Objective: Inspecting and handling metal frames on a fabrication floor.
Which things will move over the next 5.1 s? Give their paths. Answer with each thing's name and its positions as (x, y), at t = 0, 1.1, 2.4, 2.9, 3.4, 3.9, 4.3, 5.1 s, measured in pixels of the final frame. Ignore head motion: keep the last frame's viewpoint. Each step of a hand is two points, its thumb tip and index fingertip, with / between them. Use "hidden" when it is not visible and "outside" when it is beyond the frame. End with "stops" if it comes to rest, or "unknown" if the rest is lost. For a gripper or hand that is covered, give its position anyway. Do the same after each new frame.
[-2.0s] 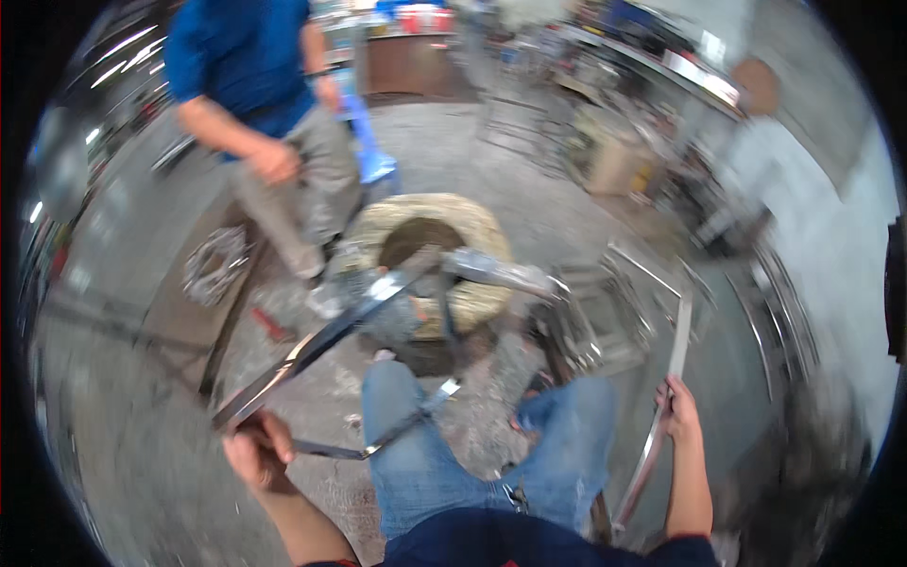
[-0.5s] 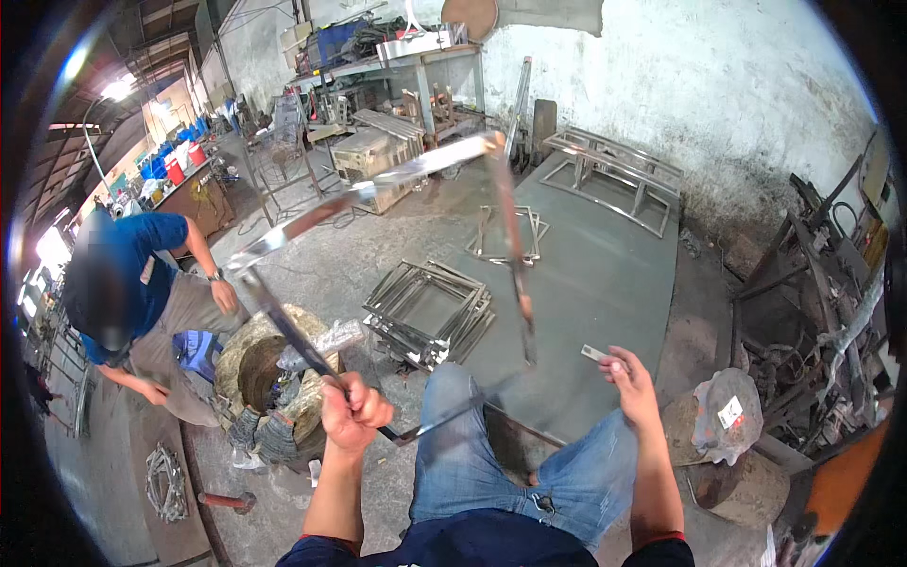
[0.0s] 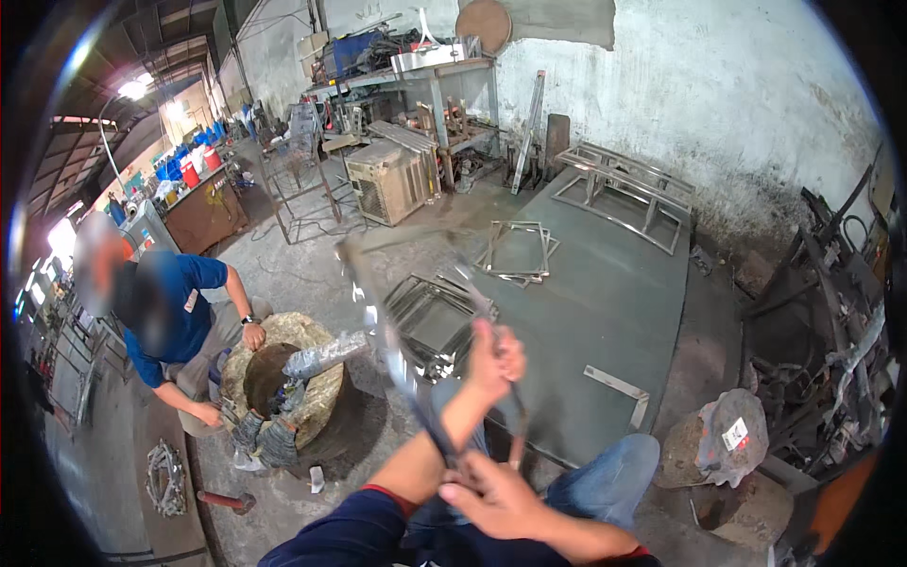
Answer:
rectangular steel frame: (432, 354) (539, 393) (558, 362) (552, 369) stops
left hand: (473, 322)/(498, 350) (502, 378)/(499, 388) (517, 366)/(511, 373) (506, 385)/(502, 382) (502, 393)/(496, 389) stops
right hand: (454, 490)/(463, 480) (580, 406)/(579, 420) (586, 395)/(587, 402) (574, 409)/(582, 405) (570, 418)/(578, 419) stops

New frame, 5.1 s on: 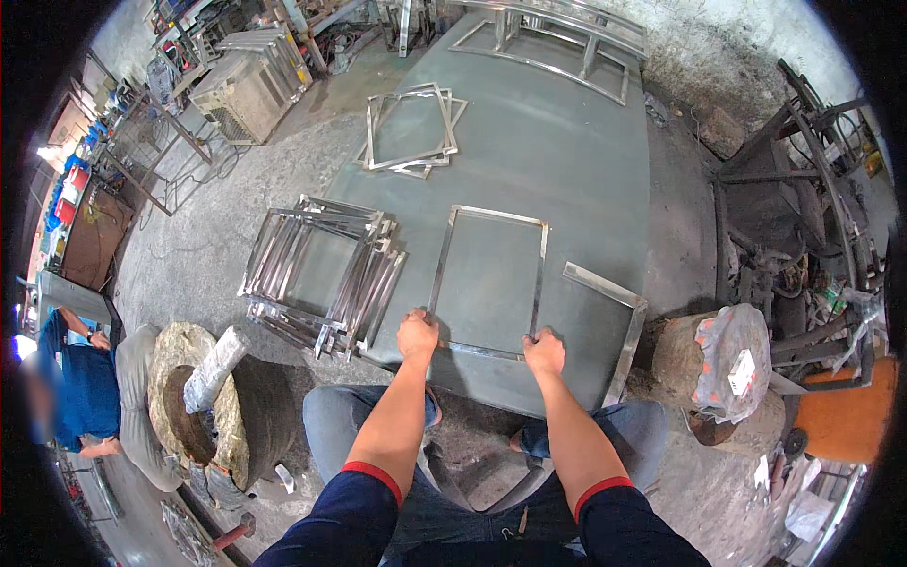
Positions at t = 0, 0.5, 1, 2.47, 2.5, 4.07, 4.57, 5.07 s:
rectangular steel frame: (488, 281) (496, 287) (515, 309) (293, 462) (294, 462) hidden (240, 505) hidden
left hand: (435, 325)/(423, 316) (444, 333)/(436, 325) (512, 327)/(512, 346) (294, 501)/(309, 492) (295, 501)/(311, 492) unknown
right hand: (526, 340)/(538, 338) (543, 339)/(559, 345) (558, 355)/(551, 361) (327, 393)/(336, 417) (332, 393)/(340, 417) unknown

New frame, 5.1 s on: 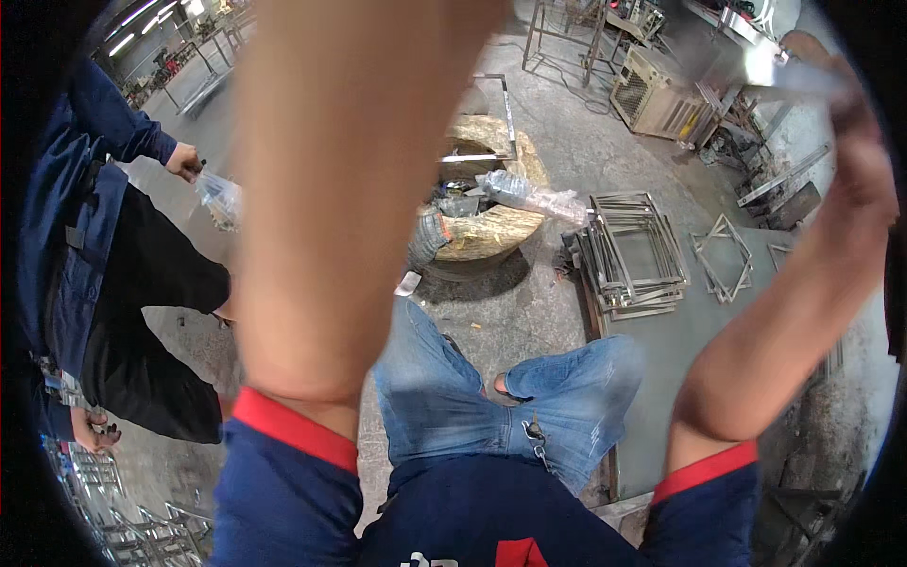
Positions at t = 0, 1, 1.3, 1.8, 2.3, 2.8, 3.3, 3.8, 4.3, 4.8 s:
rectangular steel frame: (694, 35) (638, 354) (661, 388) (645, 407) (670, 371) (673, 369) (671, 370) (669, 371) (667, 372) (662, 375)
left hand: outside (595, 315)/(587, 339) (644, 337)/(630, 344) (640, 368)/(630, 370) (674, 391)/(675, 382) (659, 409)/(661, 402) (655, 411)/(658, 404) (659, 408)/(663, 401) (659, 406)/(662, 398) (616, 442)/(613, 434)

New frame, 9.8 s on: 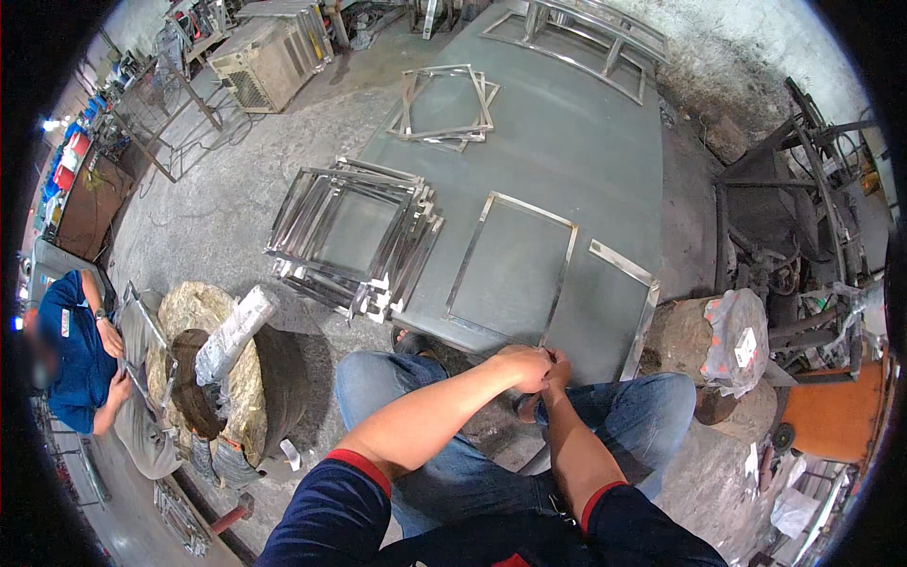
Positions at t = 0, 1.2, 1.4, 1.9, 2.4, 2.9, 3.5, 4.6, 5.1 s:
rectangular steel frame: (512, 268) (510, 267) (510, 268) (514, 270) (533, 219) (605, 177) (606, 190) stops
left hand: (546, 386)/(542, 371) (543, 384)/(533, 372) (542, 383)/(535, 366) (522, 380)/(512, 368) (533, 380)/(530, 364) (545, 378)/(537, 364) (554, 354)/(546, 340) (319, 491)/(303, 484) (304, 511)/(298, 511)
right hand: (541, 349)/(544, 351) (516, 349)/(526, 338) (511, 355)/(518, 344) (503, 347)/(506, 338) (528, 282)/(533, 277) (608, 229)/(608, 225) (628, 265)/(631, 247) (468, 351)/(465, 318) (348, 245)/(355, 235)

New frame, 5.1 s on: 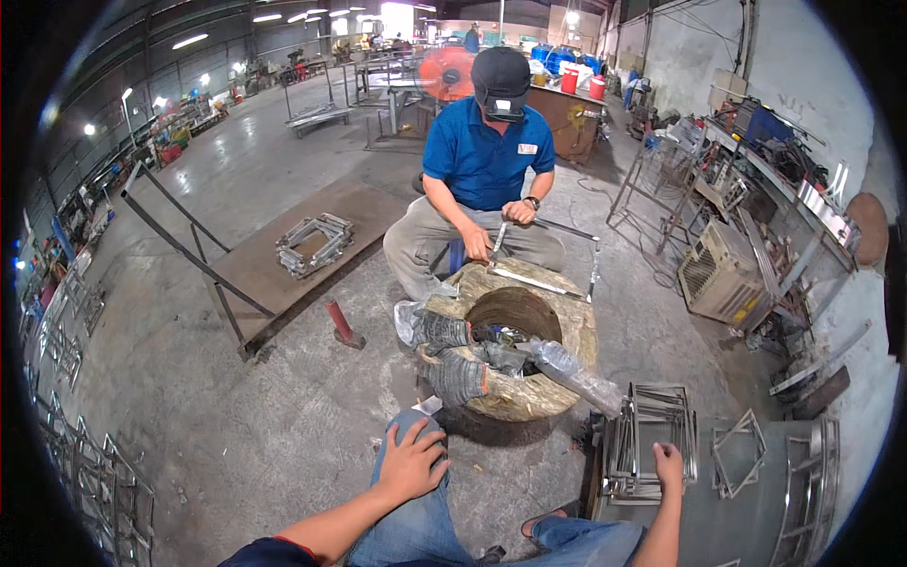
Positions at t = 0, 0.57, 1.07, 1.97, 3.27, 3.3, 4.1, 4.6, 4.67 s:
rectangular steel frame: (656, 437) (654, 433) (653, 425) (640, 405) (413, 374) (413, 375) (388, 385) (396, 392) (397, 391)
left hand: (449, 464)/(442, 455) (436, 463)/(430, 456) (439, 463)/(432, 456) (475, 462)/(472, 440) (328, 398)/(349, 409) (327, 399)/(349, 410) (252, 320)/(281, 337) (248, 340)/(278, 348) (247, 341)/(276, 349)
right hand: (653, 451)/(656, 450) (627, 458)/(642, 456) (650, 446)/(661, 451) (695, 476)/(688, 490) (500, 421)/(486, 434) (500, 423)/(487, 436) outside outside outside

